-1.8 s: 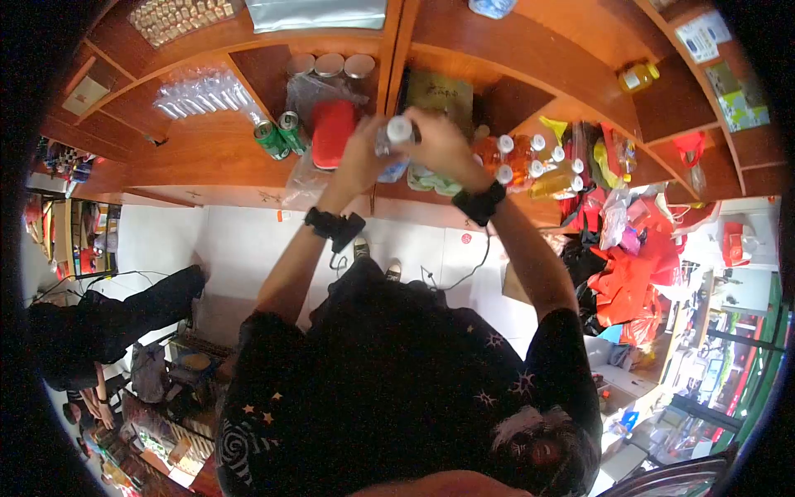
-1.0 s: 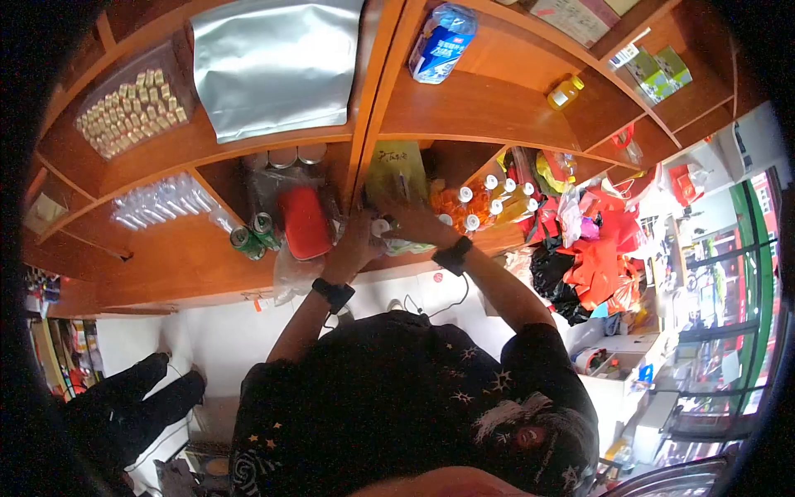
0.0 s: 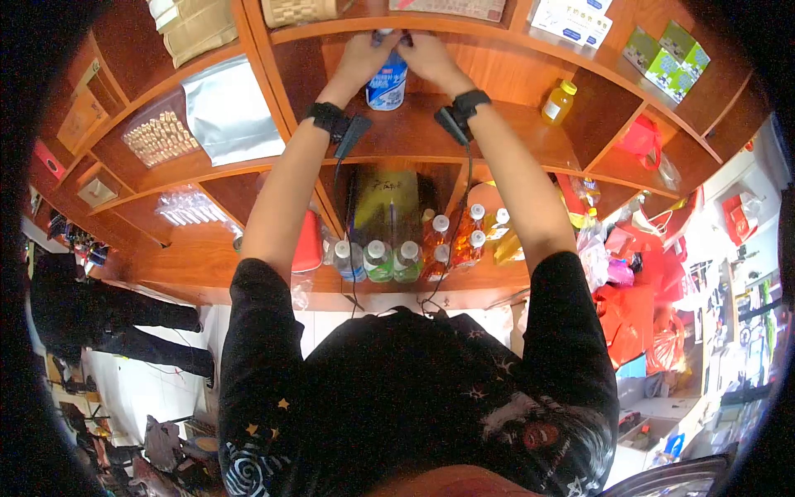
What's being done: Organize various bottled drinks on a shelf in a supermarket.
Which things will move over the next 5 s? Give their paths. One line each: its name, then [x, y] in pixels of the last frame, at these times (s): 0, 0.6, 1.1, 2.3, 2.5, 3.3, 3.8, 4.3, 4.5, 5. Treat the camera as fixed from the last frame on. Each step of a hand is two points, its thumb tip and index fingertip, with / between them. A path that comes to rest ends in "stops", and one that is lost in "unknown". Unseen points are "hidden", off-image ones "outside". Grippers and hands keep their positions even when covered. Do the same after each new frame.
blue-label drink bottle: [386, 77] [409, 139] [493, 299] [499, 259] [498, 260] [495, 262] stops
yellow tea bottle: [509, 246] [509, 246] [509, 246] [509, 246] [509, 246] [554, 254] [470, 130] [374, 86] [380, 84] [380, 62]
left hand: [401, 30]/[388, 27] [459, 143]/[452, 119] [509, 294]/[509, 279] [509, 261]/[508, 241] [523, 250]/[529, 228] [559, 262]/[563, 229] [464, 150]/[443, 112] [365, 93]/[347, 76] [371, 121]/[361, 102] [368, 97]/[364, 96]
right hand: [392, 42]/[397, 29] [454, 171]/[469, 145] [499, 302]/[508, 279] [535, 261]/[542, 240] [531, 253]/[540, 234] [566, 258]/[571, 235] [486, 144]/[498, 106] [381, 82]/[396, 57] [379, 112]/[390, 90] [375, 89]/[394, 79]

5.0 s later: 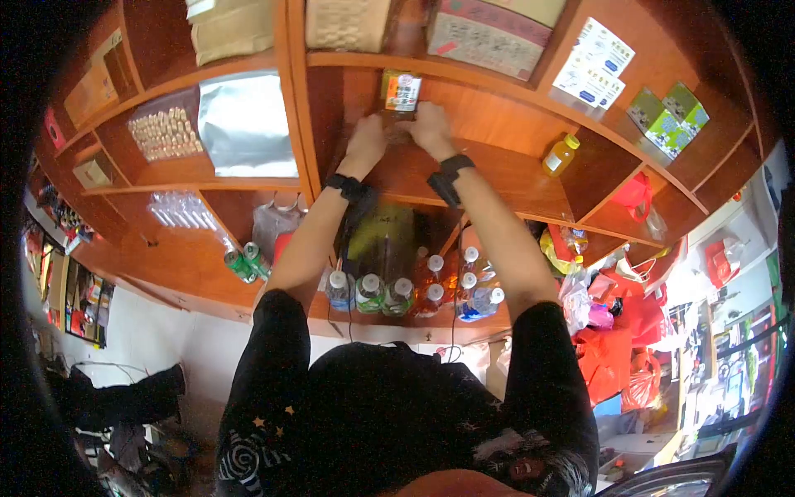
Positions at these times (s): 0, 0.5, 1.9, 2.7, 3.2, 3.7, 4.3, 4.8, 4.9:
yellow tea bottle: hidden hidden [511, 277] [536, 251] [433, 145] [408, 125] [398, 105] [395, 112] [395, 112]
left hand: [382, 131]/[378, 129] [402, 144]/[388, 130] [511, 272]/[512, 264] [526, 257]/[519, 223] [429, 133]/[415, 104] [403, 154]/[378, 118] [394, 125]/[378, 106] [468, 246]/[467, 236] [480, 260]/[480, 251]
right hand: [391, 125]/[410, 117] [445, 141]/[450, 133] [514, 286]/[519, 265] [548, 257]/[558, 224] [442, 131]/[445, 106] [410, 149]/[420, 129] [396, 122]/[399, 115] [527, 232]/[527, 218] [514, 259]/[518, 239]

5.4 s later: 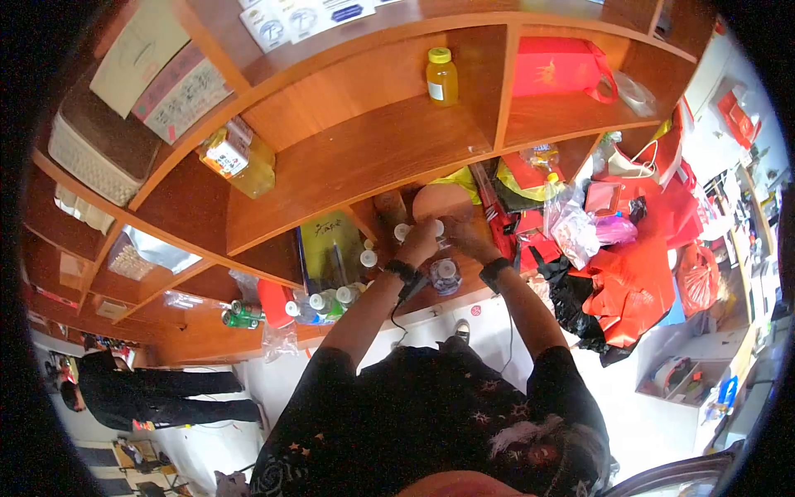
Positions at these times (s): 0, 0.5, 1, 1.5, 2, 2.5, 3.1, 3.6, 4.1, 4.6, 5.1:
blue-label drink bottle: [445, 276] [445, 276] [445, 276] [445, 276] [445, 276] [445, 276] [444, 275] [391, 241] [264, 183] [248, 162] [248, 148]
yellow tea bottle: [436, 234] [437, 221] [289, 227] [227, 198] [229, 177] stops
left hand: [439, 241]/[438, 220] [444, 241]/[435, 212] [301, 253]/[285, 231] [229, 218]/[220, 202] [242, 205]/[224, 189] [241, 210]/[217, 200] [414, 286]/[414, 273] [401, 283]/[377, 230] [286, 209]/[261, 179] [287, 214]/[269, 193] [279, 242]/[275, 229]
right hand: [446, 244]/[438, 225] [453, 231]/[452, 198] [311, 248]/[319, 204] [242, 217]/[250, 191] [244, 208]/[243, 177] [274, 206]/[274, 179] [456, 280]/[453, 256] [368, 229]/[376, 184] [288, 200]/[291, 163] [285, 162]/[289, 139] [278, 151]/[281, 130]

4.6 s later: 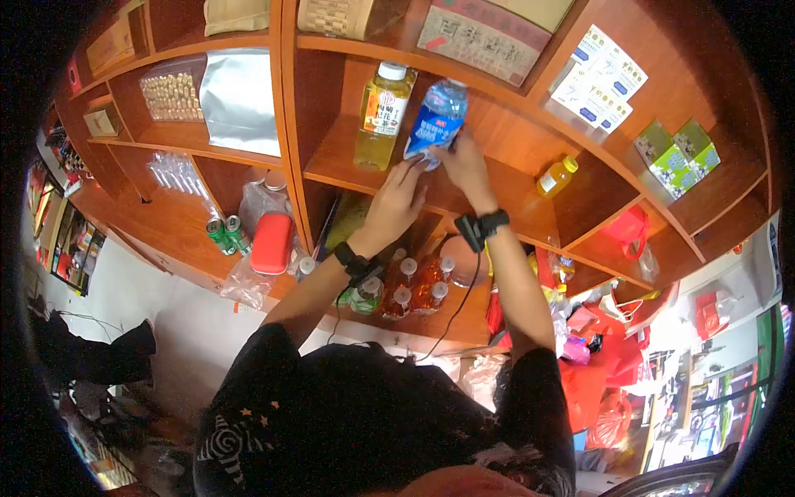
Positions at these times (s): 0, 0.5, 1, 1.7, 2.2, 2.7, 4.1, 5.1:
blue-label drink bottle: [304, 268] [304, 268] [304, 268] [312, 277] [292, 259] [406, 194] [424, 128] [425, 130]
blue-label drink bottle: [436, 124] [426, 110] [423, 112] [416, 115] [416, 115] [416, 115] hidden hidden
left hand: [421, 189]/[425, 162] [396, 206]/[401, 192] [383, 285]/[392, 265] [317, 288]/[309, 260] [308, 272]/[280, 237] [391, 225]/[375, 172] [396, 192]/[404, 166] [384, 302]/[392, 279]
right hand: [431, 145]/[447, 132] [423, 130]/[434, 116] [460, 276]/[465, 266] [346, 309]/[343, 293] [313, 292]/[319, 240] [407, 214]/[440, 174] [429, 152]/[455, 127] [392, 303]/[405, 284]

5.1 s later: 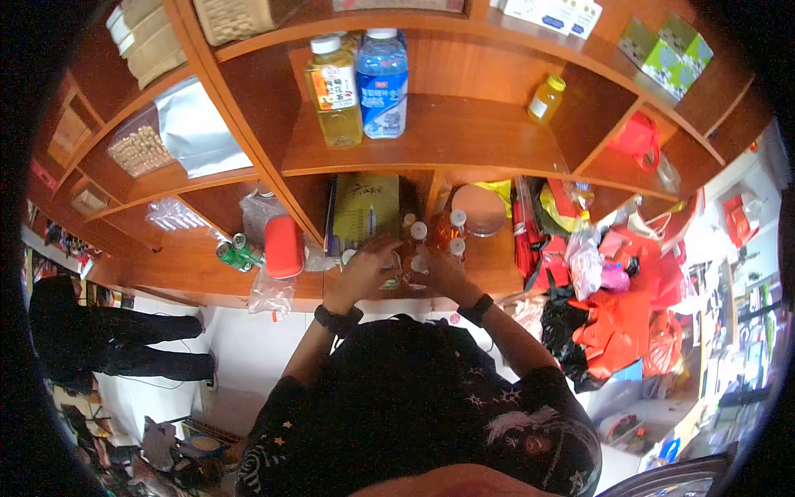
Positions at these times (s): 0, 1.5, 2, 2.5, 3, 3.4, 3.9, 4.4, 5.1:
orange drink bottle with red label: [417, 270] [448, 99] [429, 73] [427, 86] hidden hidden hidden [430, 63] hidden
orange drink bottle with red label: [452, 251] [452, 251] [452, 251] [452, 251] [452, 251] [450, 259] [455, 238] [455, 139] [435, 87]
left hand: [399, 275]/[401, 249] [433, 127]/[426, 105] [434, 126]/[431, 96] [425, 143]/[426, 115] [346, 269]/[343, 253] [385, 263]/[386, 248] [446, 271]/[441, 228] [456, 166]/[425, 112] [428, 109]/[407, 86]
right hand: [410, 273]/[419, 250] [452, 130]/[469, 101] [438, 93]/[447, 77] [436, 92]/[444, 81] [436, 254]/[438, 235] [453, 262]/[454, 244] [468, 234]/[475, 209] [465, 170]/[489, 128] [435, 112]/[453, 97]

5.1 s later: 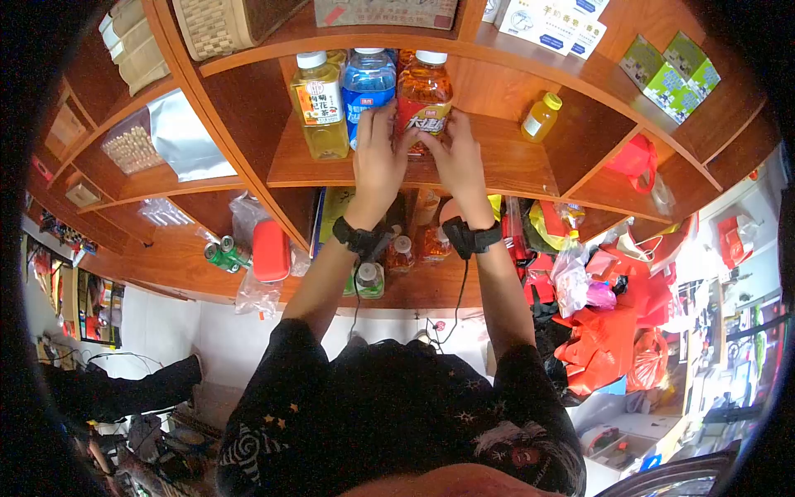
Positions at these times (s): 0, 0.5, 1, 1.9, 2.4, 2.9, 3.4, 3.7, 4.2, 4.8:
green-label coconut water bottle: [369, 280] [369, 280] [369, 280] [382, 279] [467, 189] [483, 131] [468, 96] stops
left hand: [413, 129]/[393, 105] [399, 136]/[389, 121] [341, 284]/[337, 257] [387, 288]/[379, 253] [463, 231]/[443, 166] [475, 162]/[457, 121] [466, 142]/[464, 126] [471, 143]/[465, 116] [325, 254]/[321, 238] [340, 291]/[339, 253]
right hand: [421, 131]/[441, 115] [423, 134]/[441, 121] [371, 289]/[376, 260] [385, 274]/[391, 259] [485, 183]/[518, 139] [484, 157]/[502, 133] [467, 115]/[479, 105] [457, 101]/[471, 90] [409, 224]/[415, 205] [340, 291]/[352, 259]

